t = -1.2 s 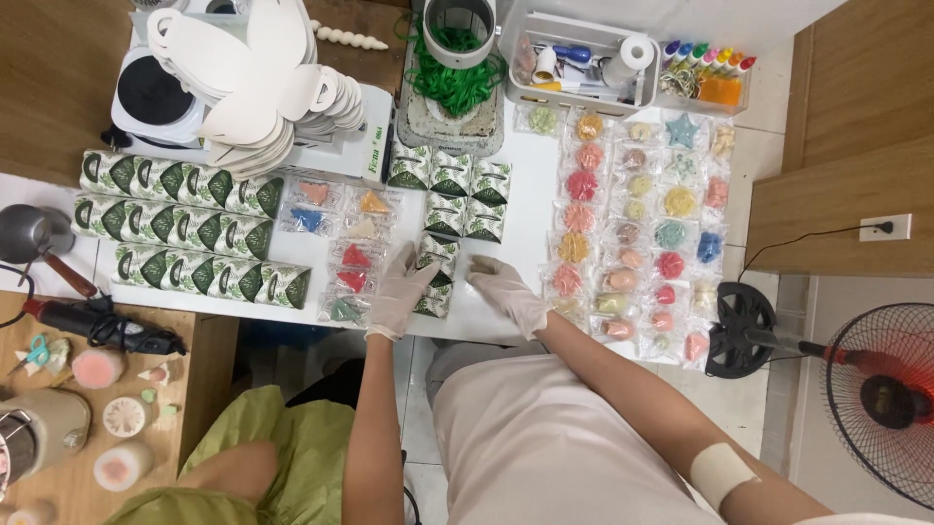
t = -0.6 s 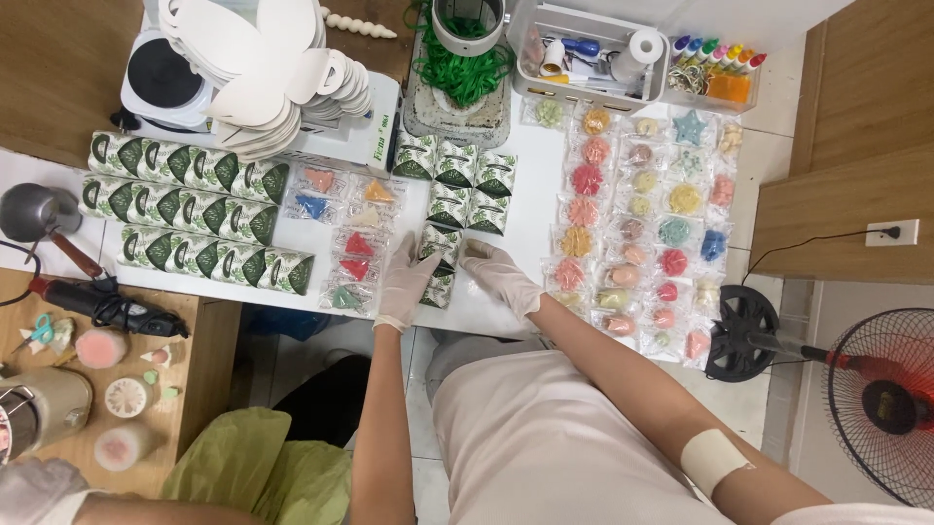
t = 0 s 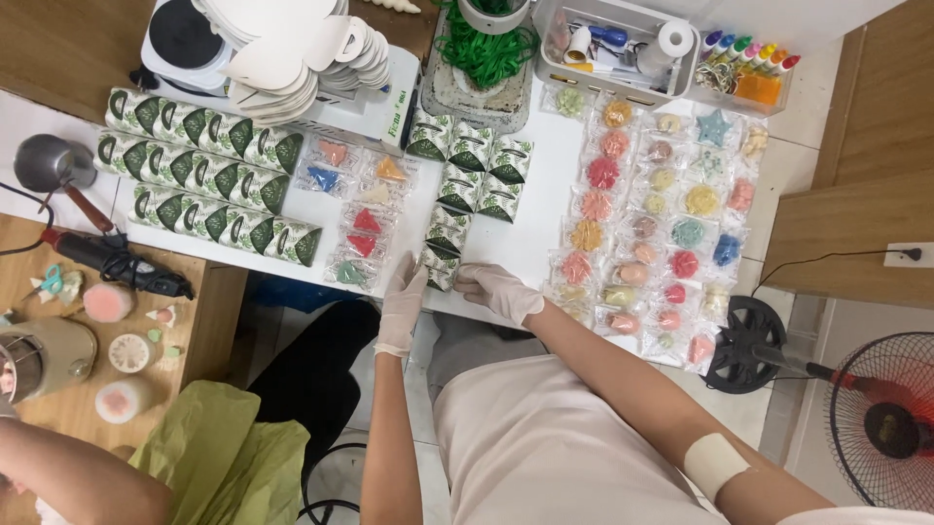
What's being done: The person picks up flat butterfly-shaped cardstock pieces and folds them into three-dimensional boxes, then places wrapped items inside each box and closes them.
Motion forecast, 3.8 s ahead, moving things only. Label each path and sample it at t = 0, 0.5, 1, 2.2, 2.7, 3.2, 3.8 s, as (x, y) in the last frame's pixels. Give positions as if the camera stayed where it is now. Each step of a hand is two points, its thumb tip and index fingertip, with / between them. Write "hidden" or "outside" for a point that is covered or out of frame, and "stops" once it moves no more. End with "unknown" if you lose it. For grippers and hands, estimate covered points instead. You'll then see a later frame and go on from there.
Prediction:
green leaf-patterned folded box: (439, 270) (442, 271) (441, 270) (460, 274) stops
white butterfly-shaped cardstock: (280, 26) (280, 26) (280, 26) hidden (486, 314) (495, 362) (538, 287)
wrapped pale green flower-shaped item: (569, 102) (569, 102) (569, 102) (569, 102) (569, 102) (563, 122) (637, 160)
left hand: (423, 272)/(411, 255) (425, 256)/(409, 237) (423, 251)/(422, 239) unknown
right hand: (464, 269)/(454, 272) (462, 265)/(452, 262) (460, 260)/(449, 255) (603, 289)/(588, 279) (571, 158)/(556, 158) (558, 126)/(552, 125) (626, 170)/(620, 170)

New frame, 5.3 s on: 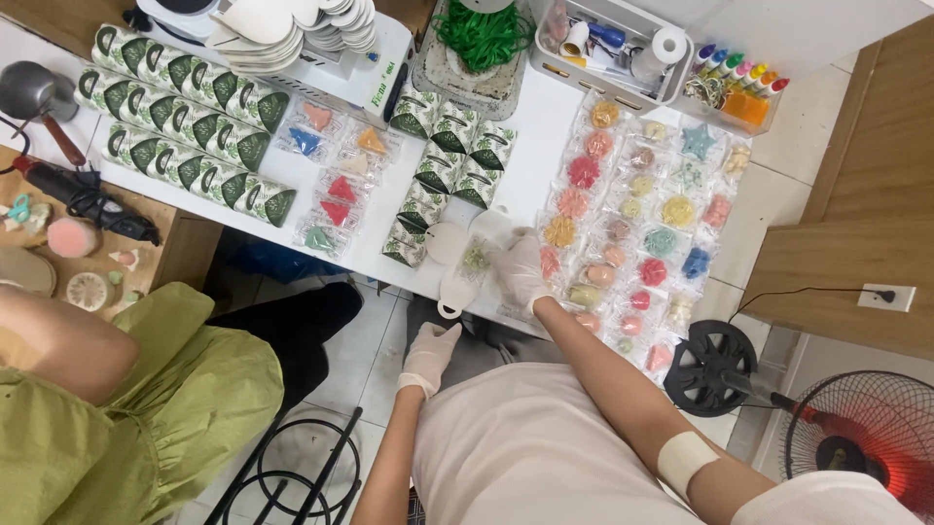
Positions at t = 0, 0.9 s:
left hand: (458, 324)/(446, 332) (464, 284)/(443, 282)
right hand: (482, 251)/(515, 229) (462, 264)/(486, 236)

